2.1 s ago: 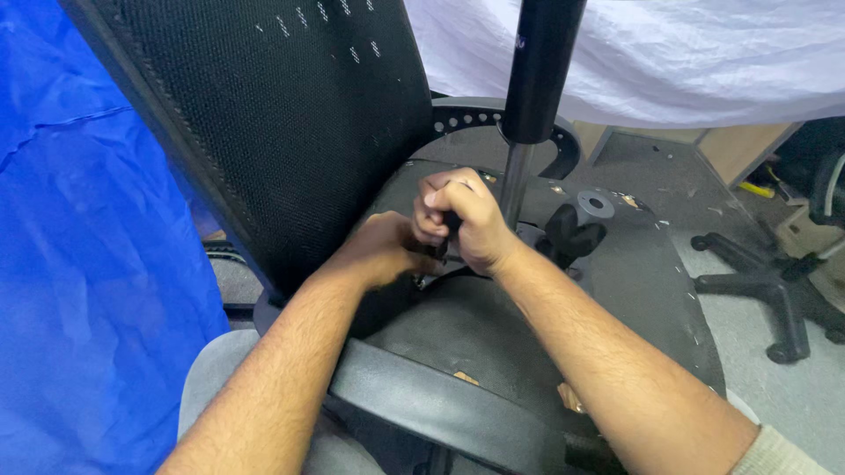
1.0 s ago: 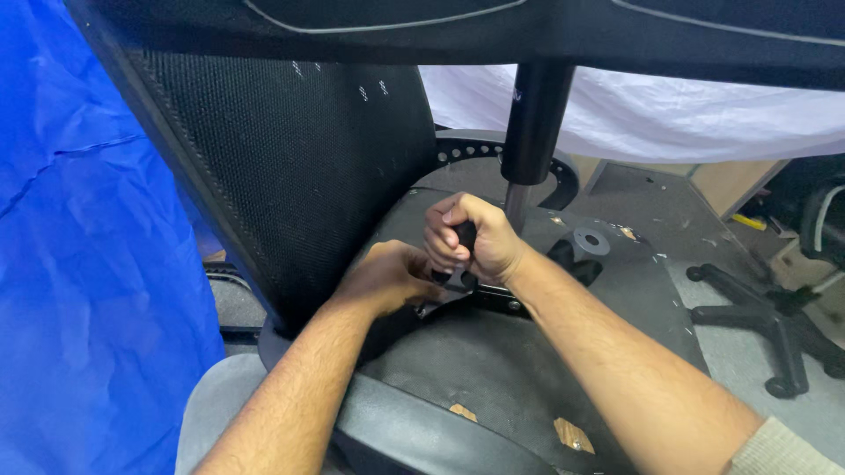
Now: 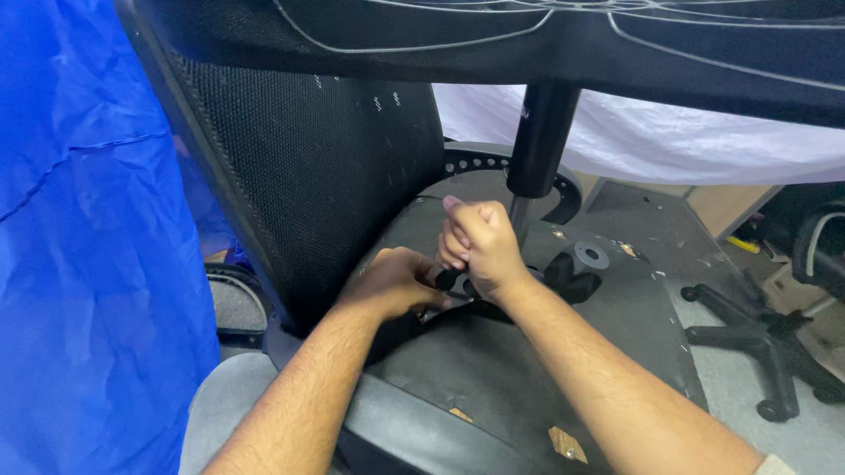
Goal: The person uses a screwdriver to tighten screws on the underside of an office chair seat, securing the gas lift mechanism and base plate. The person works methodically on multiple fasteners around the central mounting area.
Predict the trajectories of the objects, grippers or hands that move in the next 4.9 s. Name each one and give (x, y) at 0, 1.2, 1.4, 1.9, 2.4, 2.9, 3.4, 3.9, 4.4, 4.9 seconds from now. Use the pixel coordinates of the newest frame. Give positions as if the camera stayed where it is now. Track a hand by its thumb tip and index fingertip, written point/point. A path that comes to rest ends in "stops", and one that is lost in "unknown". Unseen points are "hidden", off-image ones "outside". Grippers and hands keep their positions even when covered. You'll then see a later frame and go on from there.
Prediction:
black-handled screwdriver: (449, 273) (437, 262) (432, 262) (438, 260) (442, 257) (451, 260) (448, 265) (442, 263) (428, 261) (426, 255)
left hand: (448, 305)/(429, 301) (428, 296)/(428, 276) (441, 303)/(423, 282) (404, 316)/(408, 291) (406, 327)/(402, 302) (406, 316)/(401, 300) (421, 302)/(416, 283) (444, 296)/(432, 279) (439, 297)/(426, 280) (434, 285)/(424, 268)
right hand: (450, 201)/(473, 245) (425, 196)/(423, 243) (419, 207)/(434, 244) (433, 224)/(422, 224) (435, 210)/(442, 216) (451, 201)/(450, 222) (444, 191)/(438, 225) (421, 191)/(423, 224) (411, 191)/(420, 240) (410, 174)/(415, 216)

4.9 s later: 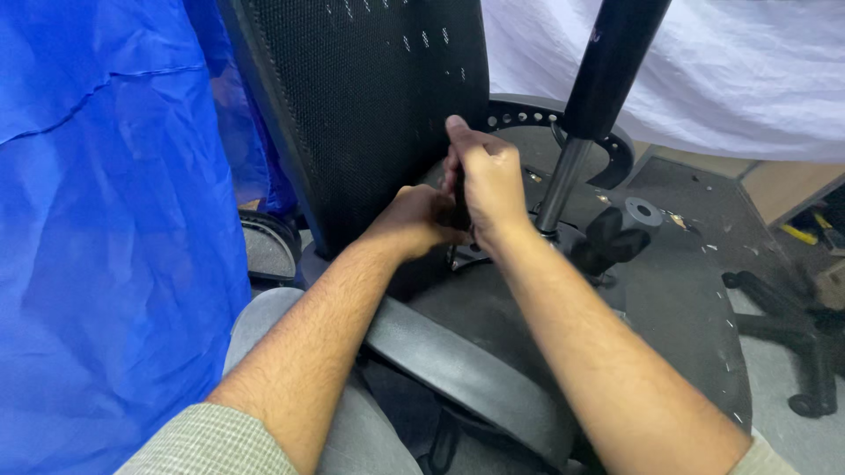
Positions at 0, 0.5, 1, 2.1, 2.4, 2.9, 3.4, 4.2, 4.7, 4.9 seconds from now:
black-handled screwdriver: (461, 205) (461, 209) (468, 202) (469, 197) (461, 212) (458, 200) (477, 201) (466, 211) (480, 205) (476, 205)
left hand: (464, 242)/(455, 225) (467, 247)/(457, 225) (464, 234)/(457, 226) (469, 240)/(457, 238) (461, 246)/(449, 245) (472, 238)/(462, 181) (466, 239)/(458, 232) (465, 251)/(455, 236) (472, 240)/(470, 223) (476, 242)/(468, 233)
right hand: (454, 117)/(454, 162) (443, 140)/(459, 180) (465, 126)/(450, 162) (459, 118)/(454, 159) (436, 143)/(453, 187) (431, 140)/(428, 161) (498, 115)/(469, 154) (452, 131)/(460, 182) (495, 128)/(473, 167) (470, 123)/(462, 154)

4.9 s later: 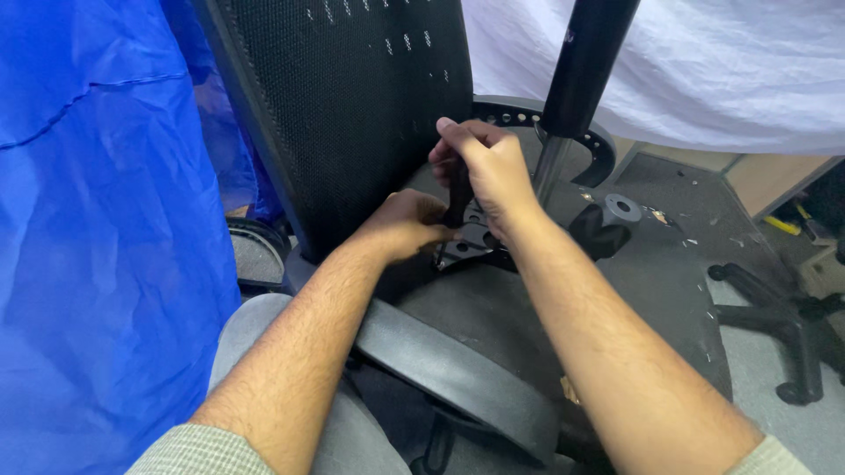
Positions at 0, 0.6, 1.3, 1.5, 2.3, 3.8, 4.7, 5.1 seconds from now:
black-handled screwdriver: (458, 202) (513, 194) (528, 210) (532, 201) (493, 216) (474, 206) (457, 196) (449, 188)
left hand: (462, 238)/(454, 230) (427, 260)/(439, 252) (434, 261)/(430, 261) (441, 264)/(412, 263) (407, 265)/(404, 278) (421, 268)/(421, 252) (439, 263)/(439, 236) (438, 256)/(443, 243)
right hand: (447, 122)/(442, 152) (535, 107)/(538, 140) (589, 131)/(580, 153) (564, 128)/(555, 160) (514, 145)/(509, 170) (488, 162)/(485, 155) (439, 152)/(456, 132) (444, 164)/(438, 128)

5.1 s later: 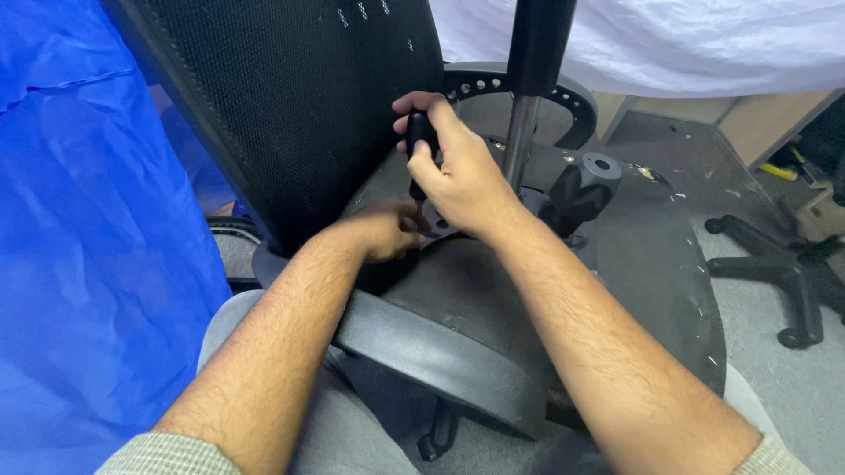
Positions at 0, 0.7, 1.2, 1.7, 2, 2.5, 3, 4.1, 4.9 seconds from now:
black-handled screwdriver: (420, 172) (422, 169) (415, 175) (426, 175) (424, 175) (424, 181) (431, 183) (474, 235) (482, 235)
left hand: (421, 243)/(426, 229) (420, 243)/(424, 238) (415, 254)/(425, 244) (416, 252)/(422, 242) (419, 250)/(422, 242) (418, 252)/(426, 241) (416, 255)/(417, 240) stops
right hand: (412, 146)/(400, 107) (418, 162)/(431, 105) (396, 154)/(392, 104) (405, 152)/(428, 115) (407, 146)/(412, 102) (398, 153)/(414, 125) (408, 128)/(410, 111) (451, 161)/(455, 157) (465, 159)/(469, 154)

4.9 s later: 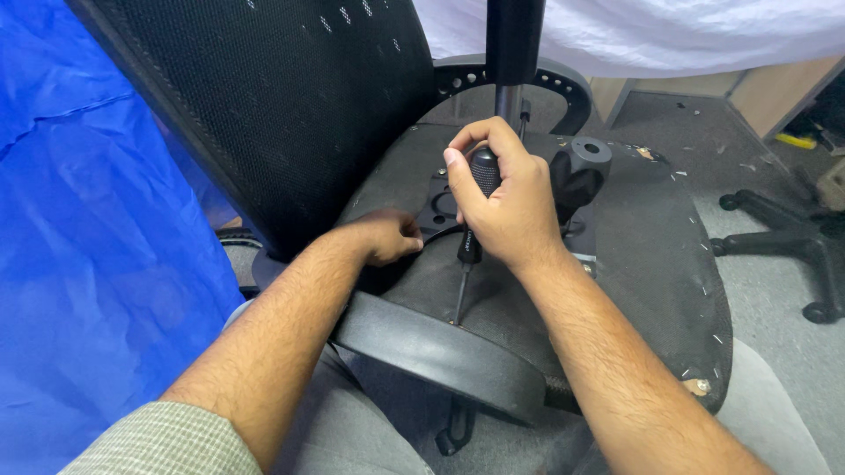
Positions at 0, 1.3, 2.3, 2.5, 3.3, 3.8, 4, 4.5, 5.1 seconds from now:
black-handled screwdriver: (473, 232) (453, 240) (470, 250) (467, 254) (456, 237) (446, 242) (458, 257) (451, 239) (449, 237)
left hand: (422, 246)/(415, 241) (436, 333)/(467, 319) (439, 337)/(451, 326) (438, 337)/(452, 326) (445, 343)/(463, 330) (445, 347)/(467, 334) (447, 349)/(468, 323) (441, 343)/(457, 323) (445, 340)/(464, 332)
right hand: (449, 156)/(453, 151) (430, 214)/(435, 192) (435, 228)/(435, 196) (462, 236)/(425, 198) (451, 225)/(433, 186) (444, 224)/(431, 196) (428, 235)/(436, 210) (431, 230)/(424, 187) (455, 234)/(435, 185)

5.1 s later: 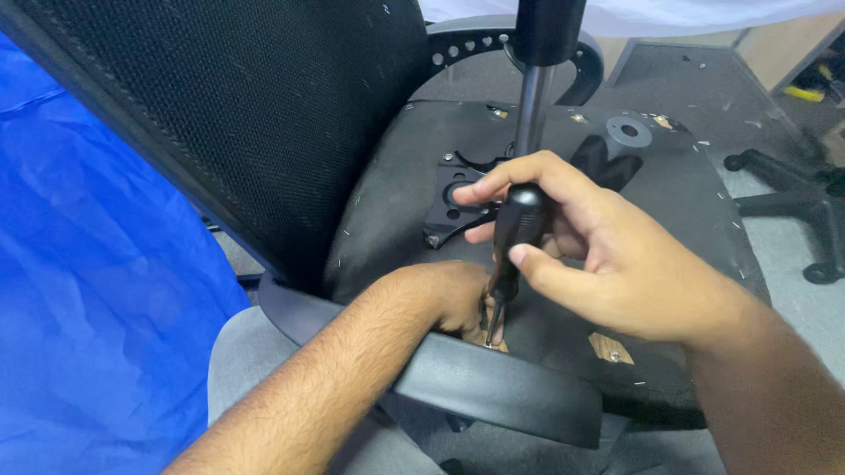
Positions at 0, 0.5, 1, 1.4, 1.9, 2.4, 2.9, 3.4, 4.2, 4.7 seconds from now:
black-handled screwdriver: (508, 260) (508, 267) (511, 268) (505, 264) (492, 265) (509, 259) (502, 265) (497, 263) (494, 263) (503, 262)
left hand: (474, 347)/(492, 335) (473, 347)/(493, 334) (472, 346)/(482, 324) (466, 332)/(477, 321) (468, 334)/(479, 319) (465, 344)/(486, 330) (465, 337)/(478, 322) (476, 350)/(493, 336) (456, 333)/(467, 322) (460, 336)/(479, 329)
right hand: (516, 256)/(487, 196) (479, 258)/(465, 211) (466, 239)/(466, 197) (471, 244)/(470, 193) (473, 260)/(479, 217) (515, 247)/(481, 196) (505, 257)/(477, 210) (472, 252)/(469, 192) (473, 253)/(458, 198) (478, 251)/(492, 207)

